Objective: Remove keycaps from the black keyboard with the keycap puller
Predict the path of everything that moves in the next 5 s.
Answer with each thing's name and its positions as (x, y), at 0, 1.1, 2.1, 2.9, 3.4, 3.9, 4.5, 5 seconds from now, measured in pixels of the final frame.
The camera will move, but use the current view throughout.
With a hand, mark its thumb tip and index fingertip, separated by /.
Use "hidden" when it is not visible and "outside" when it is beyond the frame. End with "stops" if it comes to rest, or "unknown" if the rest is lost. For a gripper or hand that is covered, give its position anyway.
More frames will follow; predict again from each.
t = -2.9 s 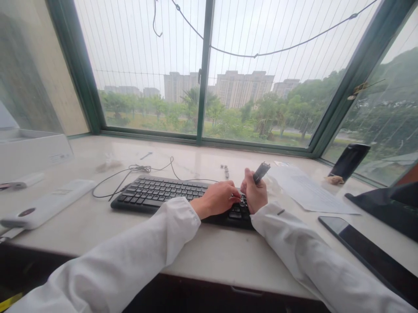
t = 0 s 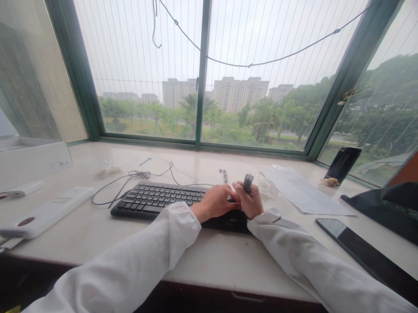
dark gray keycap puller: (248, 184) (257, 177) (247, 183) (245, 185) (243, 180) stops
small black keycap: hidden hidden (234, 185) (229, 185) (218, 175) (222, 171) stops
left hand: (242, 205)/(239, 203) (241, 200)/(238, 199) (233, 189)/(232, 183) (228, 188)/(226, 185) (217, 177)/(216, 175) (220, 174)/(218, 172) stops
right hand: (233, 183)/(241, 197) (244, 175)/(252, 187) (237, 186)/(236, 184) (238, 186)/(236, 186) (245, 181)/(243, 184) stops

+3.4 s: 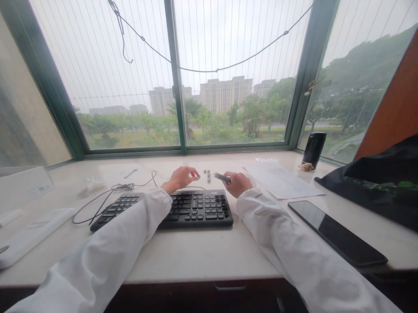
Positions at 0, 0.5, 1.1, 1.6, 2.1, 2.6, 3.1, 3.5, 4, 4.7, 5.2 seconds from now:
dark gray keycap puller: (223, 178) (223, 177) (223, 178) (223, 179) (222, 179) (222, 179) (222, 179) (222, 179) (227, 173) (230, 173) (230, 176)
left hand: (199, 179)/(198, 177) (204, 175)/(203, 173) (205, 175)/(204, 173) (204, 175)/(203, 173) (205, 175)/(204, 173) (205, 175)/(203, 173) (206, 175)/(203, 173) (206, 175)/(204, 173) (210, 174)/(209, 174) (220, 207)/(217, 204) (218, 205)/(219, 206)
right hand: (224, 179)/(224, 181) (227, 180)/(226, 182) (226, 181)/(225, 183) (226, 181)/(226, 183) (226, 181)/(225, 183) (226, 181)/(226, 184) (226, 181)/(225, 184) (226, 181)/(225, 184) (222, 172)/(225, 181) (218, 169)/(228, 184) (218, 171)/(226, 186)

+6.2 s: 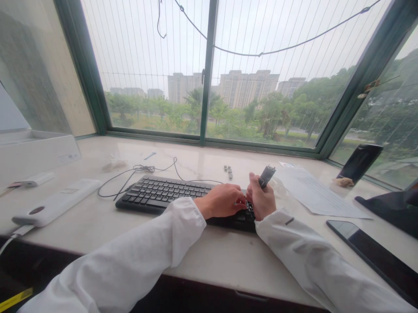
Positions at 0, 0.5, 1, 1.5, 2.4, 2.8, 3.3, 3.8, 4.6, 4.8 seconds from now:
dark gray keycap puller: (265, 179) (263, 177) (257, 183) (251, 200) (249, 186) (250, 183) (251, 182) (250, 182) (249, 177) (246, 179)
small black keycap: hidden hidden hidden hidden (235, 185) (237, 182) (238, 182) (233, 181) (223, 170) (225, 170)
left hand: (245, 207)/(244, 207) (246, 207)/(245, 207) (245, 207)/(243, 207) (242, 204)/(238, 205) (237, 186)/(234, 189) (235, 183)/(235, 182) (236, 185)/(236, 181) (232, 184)/(231, 181) (223, 171)/(221, 170) (225, 171)/(222, 170)
right hand: (251, 173)/(255, 190) (249, 170)/(255, 187) (240, 181)/(247, 199) (231, 195)/(240, 209) (240, 190)/(236, 186) (241, 186)/(239, 183) (241, 185)/(241, 182) (242, 182)/(242, 183) (247, 176)/(249, 181) (246, 177)/(247, 182)

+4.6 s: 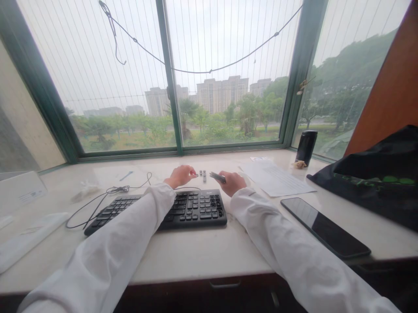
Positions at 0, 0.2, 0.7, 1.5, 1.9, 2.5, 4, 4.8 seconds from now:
black keyboard: (159, 210) (159, 210) (159, 210) (159, 210) (159, 210) (159, 210) (148, 214) (148, 213)
left hand: (197, 176)/(196, 176) (200, 176)/(198, 176) (200, 176)/(199, 176) (201, 177)/(199, 176) (201, 176)/(200, 175) (203, 184)/(195, 189) (204, 218)/(207, 213) (204, 215)/(208, 214)
right hand: (215, 177)/(219, 181) (215, 179)/(218, 182) (218, 176)/(221, 181) (218, 177)/(221, 182) (217, 177)/(221, 182) (221, 184)/(225, 185) (203, 176)/(213, 192) (201, 180)/(208, 196)

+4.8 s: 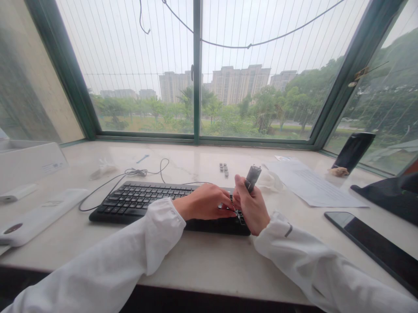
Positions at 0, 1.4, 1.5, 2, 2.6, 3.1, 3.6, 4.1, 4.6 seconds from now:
right hand: (236, 176)/(242, 196) (236, 176)/(241, 195) (236, 177)/(241, 195) (232, 180)/(239, 195) (235, 180)/(242, 195) (232, 181)/(240, 196) (231, 186)/(237, 200) (232, 186)/(238, 202) (233, 188)/(239, 204)

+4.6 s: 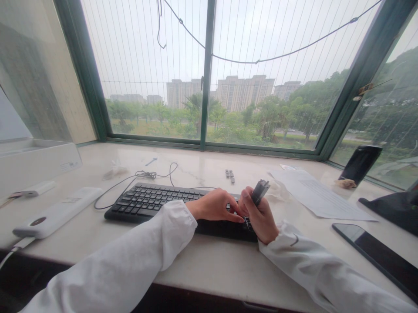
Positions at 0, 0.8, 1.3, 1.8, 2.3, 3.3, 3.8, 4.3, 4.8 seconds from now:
dark gray keycap puller: (258, 194) (256, 208) (256, 209) (255, 209) (255, 191) (253, 222) (288, 182) (268, 182) (266, 179)
left hand: (242, 222)/(242, 219) (241, 220)/(231, 218) (242, 221)/(229, 217) (241, 221)/(230, 218) (242, 223)/(241, 219) (237, 218)/(229, 218) (244, 223)/(242, 219) (253, 227)/(252, 218) (247, 211)/(246, 205)
right hand: (243, 193)/(248, 209) (237, 205)/(243, 218) (237, 206)/(245, 219) (237, 206)/(244, 219) (240, 190)/(245, 205) (231, 215)/(240, 226) (266, 176)/(271, 193) (252, 179)/(260, 195) (252, 177)/(259, 191)

